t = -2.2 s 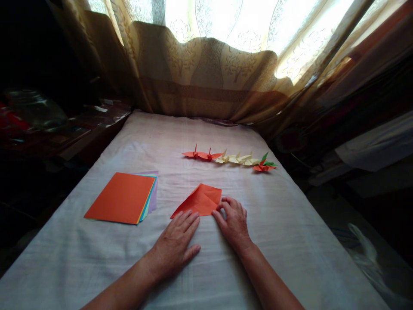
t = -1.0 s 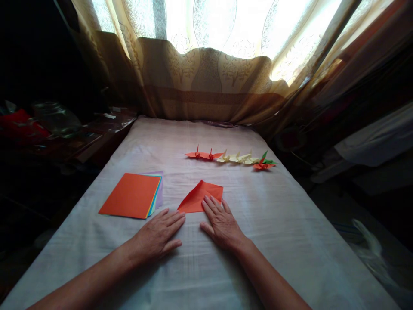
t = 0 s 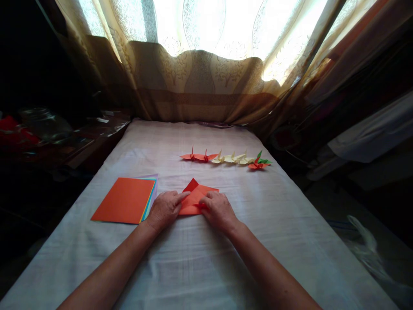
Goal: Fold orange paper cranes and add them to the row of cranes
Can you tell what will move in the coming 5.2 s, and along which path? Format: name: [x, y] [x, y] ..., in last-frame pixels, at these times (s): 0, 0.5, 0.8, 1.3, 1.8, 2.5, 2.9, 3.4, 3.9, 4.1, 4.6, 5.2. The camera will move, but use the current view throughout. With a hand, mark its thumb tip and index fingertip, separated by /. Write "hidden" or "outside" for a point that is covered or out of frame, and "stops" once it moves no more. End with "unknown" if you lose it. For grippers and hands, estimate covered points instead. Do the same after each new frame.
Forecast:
left hand: [178, 203]/[187, 194] [178, 209]/[183, 208] [181, 213]/[187, 209] [186, 218]/[190, 218] [188, 210]/[195, 200] [204, 233]/[209, 217] [205, 232]/[210, 217] [204, 232]/[209, 217] [204, 232]/[210, 217] [204, 232]/[209, 217] [212, 240]/[212, 217] [196, 242]/[202, 218]
right hand: [202, 207]/[200, 204] [220, 218]/[217, 221] [221, 217]/[218, 218] [220, 217]/[217, 218] [222, 214]/[223, 217] [224, 213]/[224, 217] [226, 214]/[226, 217] [230, 213]/[226, 213] [215, 232]/[213, 214] [224, 232]/[223, 215] stops

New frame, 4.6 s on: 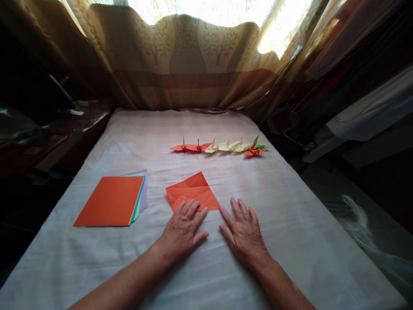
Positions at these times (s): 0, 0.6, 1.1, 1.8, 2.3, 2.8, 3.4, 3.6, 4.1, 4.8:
orange paper sheet being folded: [193, 193] [193, 193] [192, 192] [192, 194] [193, 193] [193, 192] [198, 195] [197, 194] [193, 203] [191, 197]
left hand: [208, 235]/[207, 211] [191, 238]/[197, 213] [190, 239]/[197, 211] [180, 241]/[187, 211] [182, 231]/[184, 209] [194, 236]/[197, 208] [184, 209]/[191, 207] [180, 200]/[189, 203] [181, 215]/[185, 210] [171, 219]/[175, 218]
right hand: [223, 225]/[219, 208] [223, 224]/[220, 208] [205, 222]/[201, 207] [196, 228]/[197, 207] [196, 227]/[196, 207] [211, 230]/[212, 208] [212, 183]/[202, 179] [210, 188]/[206, 188] [204, 213]/[201, 214] [200, 198]/[201, 196]

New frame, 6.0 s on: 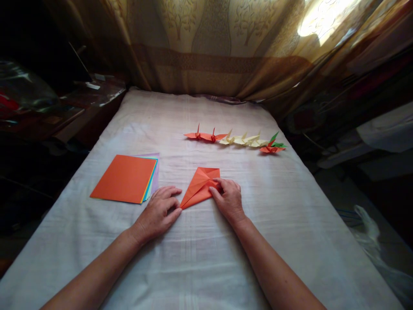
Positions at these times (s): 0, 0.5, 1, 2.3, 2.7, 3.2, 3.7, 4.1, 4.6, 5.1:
left hand: [179, 209]/[177, 213] [174, 210]/[174, 212] [194, 222]/[202, 198] [174, 237]/[186, 208] [175, 219]/[183, 208] [179, 231]/[190, 208] [170, 233]/[182, 213] [183, 209]/[186, 206] [192, 186]/[196, 178] [181, 176]/[187, 174]
right hand: [212, 186]/[212, 181] [212, 186]/[212, 182] [213, 185]/[212, 181] [201, 203]/[199, 185] [201, 202]/[199, 184] [193, 223]/[189, 200] [213, 211]/[209, 191] [211, 204]/[209, 191] [209, 193]/[206, 176] [218, 176]/[214, 179]

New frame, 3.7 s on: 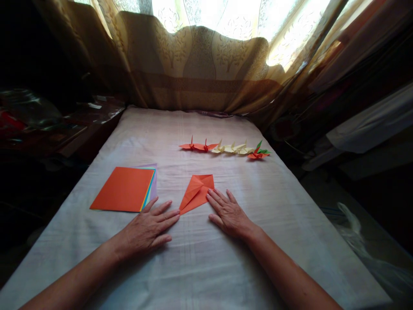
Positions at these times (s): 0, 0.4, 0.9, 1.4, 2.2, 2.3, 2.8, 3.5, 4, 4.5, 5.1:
left hand: [170, 239]/[181, 218] [181, 213]/[184, 211] [189, 192]/[193, 185] [178, 184]/[184, 182] [188, 207]/[195, 202] [185, 205]/[193, 203] [187, 207]/[191, 202] [182, 206]/[187, 203] [173, 199]/[177, 188] [174, 196]/[177, 193] [172, 206]/[180, 203]
right hand: [210, 215]/[205, 196] [207, 209]/[205, 196] [205, 198]/[201, 182] [212, 182]/[209, 184] [218, 195]/[213, 193] [217, 196]/[212, 195] [218, 197]/[215, 197] [217, 198]/[214, 197] [216, 202]/[213, 196] [216, 200]/[213, 198] [211, 200]/[210, 203]

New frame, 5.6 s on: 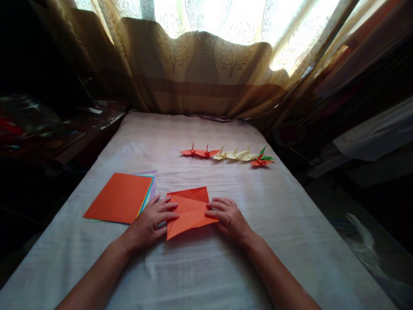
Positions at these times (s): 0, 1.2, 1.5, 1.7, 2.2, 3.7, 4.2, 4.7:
orange paper sheet being folded: [190, 211] [187, 200] [188, 198] [189, 198] [189, 198] [188, 199] [187, 198] [190, 196]
left hand: [166, 222]/[177, 218] [171, 203]/[164, 182] [174, 200]/[168, 180] [178, 205]/[180, 192] [191, 224]/[191, 202] [177, 210]/[180, 202] [179, 206]/[181, 203] [176, 191]/[174, 184]
right hand: [215, 218]/[205, 215] [207, 204]/[209, 191] [206, 197]/[210, 187] [205, 195]/[208, 185] [194, 211]/[193, 196] [201, 216]/[199, 202] [195, 206]/[192, 203] [205, 196]/[199, 194]

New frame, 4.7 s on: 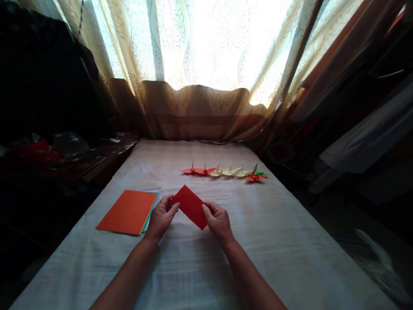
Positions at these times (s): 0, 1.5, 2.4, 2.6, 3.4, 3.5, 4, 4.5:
left hand: [178, 202]/[177, 197] [183, 223]/[185, 211] [188, 223]/[192, 209] [189, 228]/[194, 213] [185, 219]/[186, 201] [185, 212]/[184, 195] [181, 224]/[186, 225] [182, 224]/[183, 222]
right hand: [203, 206]/[198, 205] [203, 215]/[199, 211] [194, 227]/[194, 209] [198, 229]/[196, 211] [203, 206]/[200, 204] [204, 203]/[200, 204] [201, 226]/[196, 224] [198, 221]/[196, 223]

